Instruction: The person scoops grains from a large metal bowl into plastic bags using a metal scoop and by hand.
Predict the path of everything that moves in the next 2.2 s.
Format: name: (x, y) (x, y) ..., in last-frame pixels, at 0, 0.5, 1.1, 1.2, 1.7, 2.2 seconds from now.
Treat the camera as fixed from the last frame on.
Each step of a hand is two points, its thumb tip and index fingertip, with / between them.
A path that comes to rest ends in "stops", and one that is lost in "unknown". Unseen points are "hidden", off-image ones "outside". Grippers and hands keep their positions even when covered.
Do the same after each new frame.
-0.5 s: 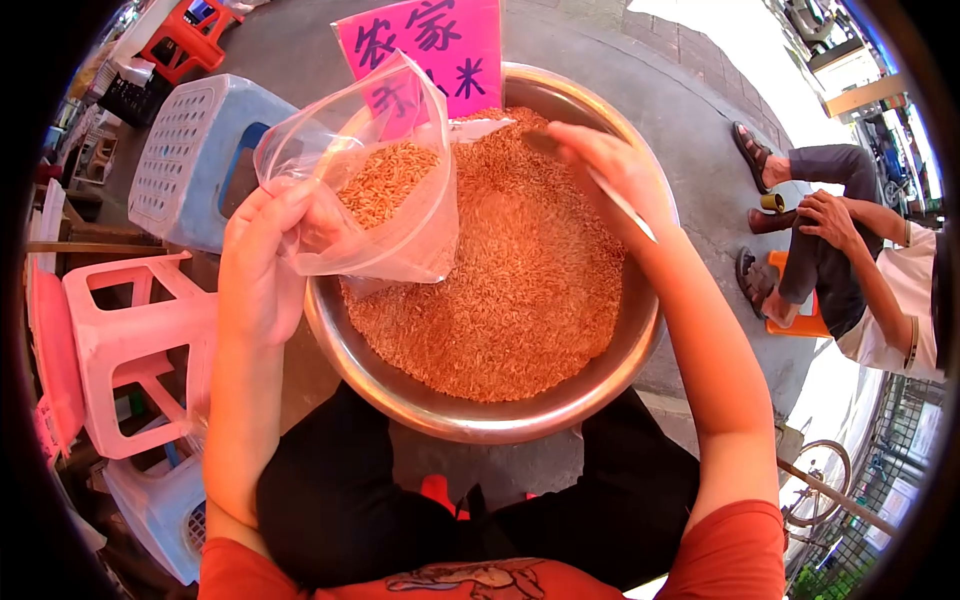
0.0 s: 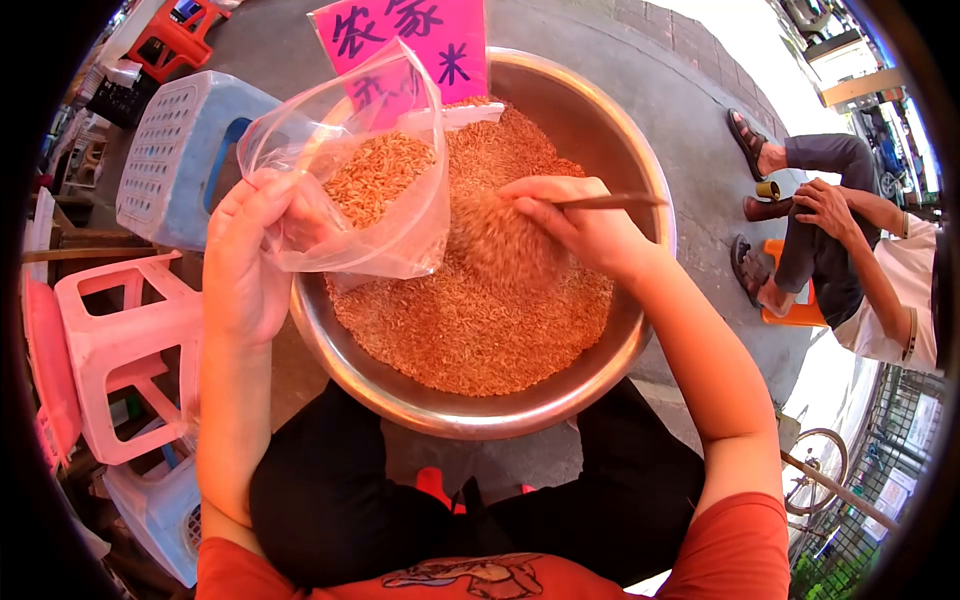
metal scoop: (558, 213) (570, 198) (575, 154) (561, 152) (518, 146) (518, 146)
right hand: (525, 202)/(517, 190) (573, 206)/(578, 213) (555, 182)/(561, 190) (557, 195)/(569, 191) (455, 284)/(452, 267) (450, 291)/(452, 281)

